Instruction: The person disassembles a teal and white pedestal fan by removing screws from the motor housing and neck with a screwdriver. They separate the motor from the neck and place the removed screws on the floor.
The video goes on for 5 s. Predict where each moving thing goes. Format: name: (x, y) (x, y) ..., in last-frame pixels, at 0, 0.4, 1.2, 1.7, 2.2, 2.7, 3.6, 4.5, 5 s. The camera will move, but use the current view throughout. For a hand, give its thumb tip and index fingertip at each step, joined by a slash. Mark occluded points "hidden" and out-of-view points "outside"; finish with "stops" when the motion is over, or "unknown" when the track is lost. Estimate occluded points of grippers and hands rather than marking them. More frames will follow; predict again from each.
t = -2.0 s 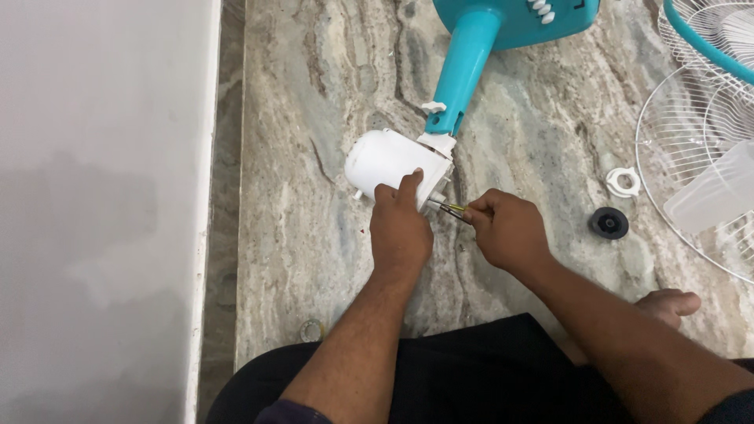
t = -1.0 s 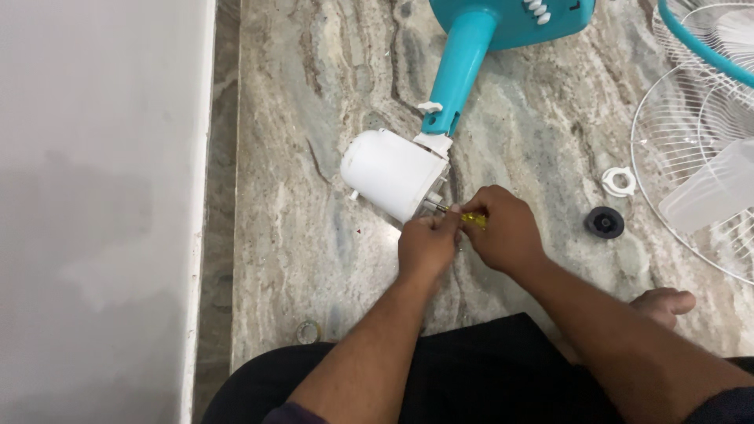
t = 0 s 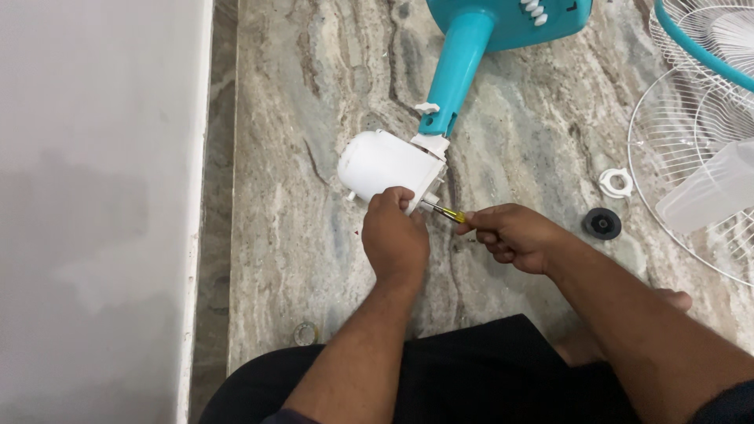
yellow-handled screwdriver: (458, 217) (465, 213) (451, 230) (478, 209) (474, 210) (475, 211) (475, 218) stops
left hand: (417, 213)/(409, 193) (420, 217)/(411, 199) (433, 219)/(425, 205) stops
right hand: (472, 216)/(461, 232) (469, 220)/(473, 225) (450, 238)/(458, 229) (485, 216)/(484, 210) (482, 218)/(481, 214) (483, 219)/(483, 214) (475, 228)/(485, 219) (469, 224)/(483, 222) (477, 223)/(481, 223)

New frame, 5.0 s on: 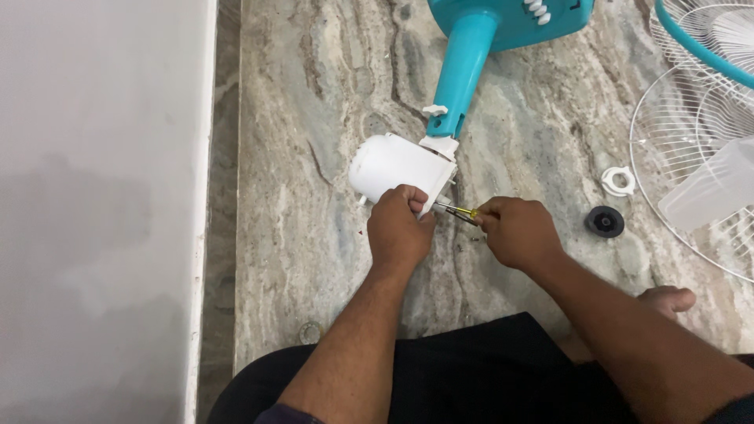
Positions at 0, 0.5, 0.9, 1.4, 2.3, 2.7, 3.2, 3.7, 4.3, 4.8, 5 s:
yellow-handled screwdriver: (471, 213) (471, 214) (474, 214) (474, 211) (474, 219) (470, 228) (462, 218) (466, 222) stops
left hand: (429, 217)/(423, 202) (430, 218)/(424, 203) (428, 215)/(423, 200) (428, 216)/(423, 200) (467, 209)/(472, 231) (460, 206)/(464, 219) (419, 217)/(410, 201) (430, 216)/(408, 201) (460, 208)/(459, 219) (457, 208)/(460, 214) (466, 209)/(466, 222)
right hand: (479, 219)/(482, 219) (479, 214)/(481, 222) (472, 222)/(480, 217) (480, 213)/(486, 213) (468, 227)/(488, 213) (478, 216)/(465, 243) (480, 220)/(471, 236) (463, 240)/(479, 229) (460, 240)/(468, 239) (476, 236)/(474, 228) (469, 243)/(474, 233)

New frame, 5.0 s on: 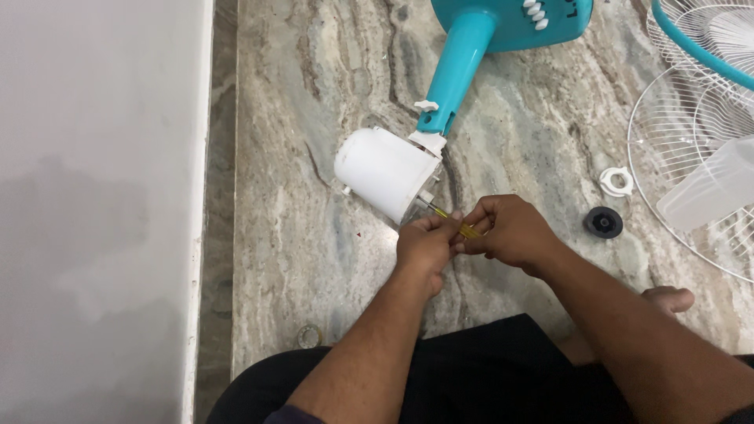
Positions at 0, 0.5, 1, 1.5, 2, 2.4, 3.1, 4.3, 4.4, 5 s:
yellow-handled screwdriver: (463, 227) (456, 224) (458, 219) (458, 218) (457, 216) (464, 216) (459, 217) (450, 221) (456, 227) (447, 226)
left hand: (461, 211)/(461, 224) (449, 214)/(453, 210) (448, 212)/(446, 207) (445, 204)/(448, 215) (443, 211)/(444, 203) (450, 207)/(448, 215) (444, 214)/(442, 210) (439, 206)/(448, 218) (446, 205)/(450, 218) (438, 205)/(444, 209)
right hand: (464, 245)/(469, 235) (475, 235)/(474, 236) (468, 220)/(471, 224) (473, 241)/(477, 224) (477, 224)/(470, 220) (473, 227)/(481, 214) (473, 232)/(467, 227) (454, 233)/(460, 221) (448, 236)/(455, 223) (456, 243)/(458, 231)

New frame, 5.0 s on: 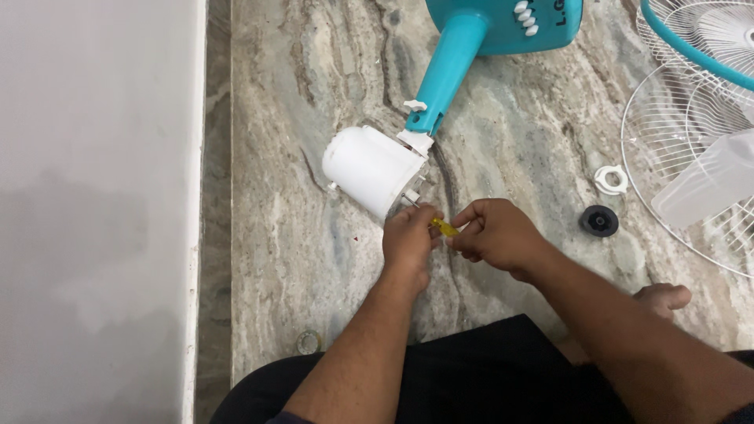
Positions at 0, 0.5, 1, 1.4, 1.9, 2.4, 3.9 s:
right hand: (452, 242)/(454, 229) (459, 231)/(455, 230) (455, 225)/(456, 231) (452, 231)/(460, 226) (464, 217)/(458, 223) (448, 231)/(451, 226) (446, 242)/(450, 229)

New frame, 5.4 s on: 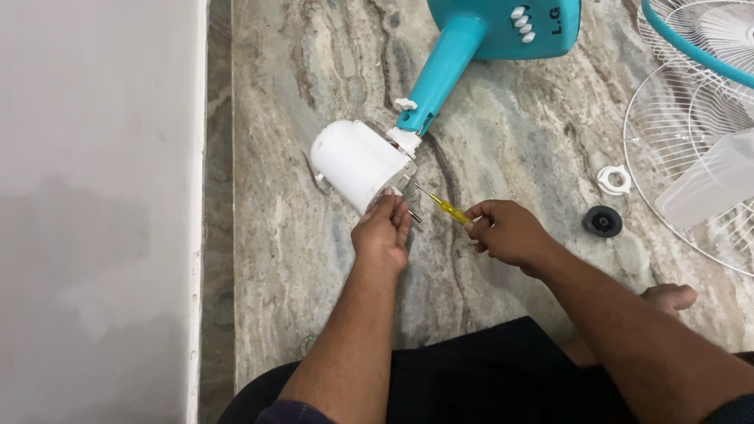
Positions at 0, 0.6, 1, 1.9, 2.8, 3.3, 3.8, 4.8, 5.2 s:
teal and white fan body: (429, 99) (428, 96) (427, 96) (427, 96) (427, 96) (427, 96) (425, 98) (428, 113) (426, 117)
yellow-handled screwdriver: (448, 207) (484, 204) (489, 211) (486, 211) (488, 212) (485, 211) (488, 214) (488, 207) (486, 209)
small metal screws: hidden (476, 243) (476, 243) (469, 254) (477, 281) stops
left hand: (390, 192)/(392, 196) (396, 196)/(401, 199) (453, 264)/(449, 267) (459, 260)/(464, 253) (467, 285)/(474, 279) (469, 277)/(468, 277) (416, 206)/(420, 205) (430, 219)/(439, 228) (442, 217)/(448, 226)
right hand: (467, 226)/(465, 222) (498, 226)/(503, 215) (500, 237)/(514, 229) (477, 257)/(472, 250) (488, 282)/(484, 274) (483, 265)/(485, 260) (501, 236)/(503, 219) (495, 227)/(500, 225) (493, 227)/(499, 224)

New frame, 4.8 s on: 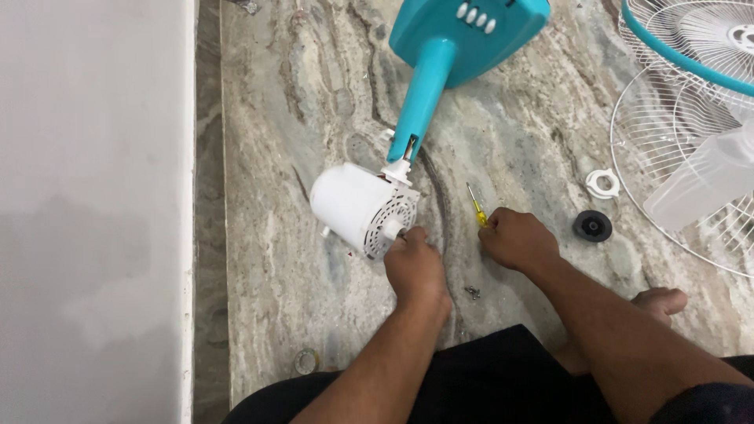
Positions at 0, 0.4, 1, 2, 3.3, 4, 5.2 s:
teal and white fan body: (415, 122) (413, 127) (417, 133) (430, 126) (394, 154) (372, 168) (435, 171)
yellow-handled screwdriver: (479, 213) (478, 215) (498, 219) (505, 210) (515, 206) (545, 201) hidden
left hand: (420, 228)/(429, 237) (431, 226)/(437, 234) (419, 236)/(423, 239) (402, 201)/(323, 180) (337, 187)/(372, 183) (322, 195)/(339, 189) (391, 202)/(425, 215)
right hand: (486, 234)/(492, 231) (484, 234)/(492, 230) (493, 244)/(516, 227) (495, 229)/(516, 204) (517, 177)/(507, 191) (561, 154)/(541, 174) (456, 216)/(463, 186)

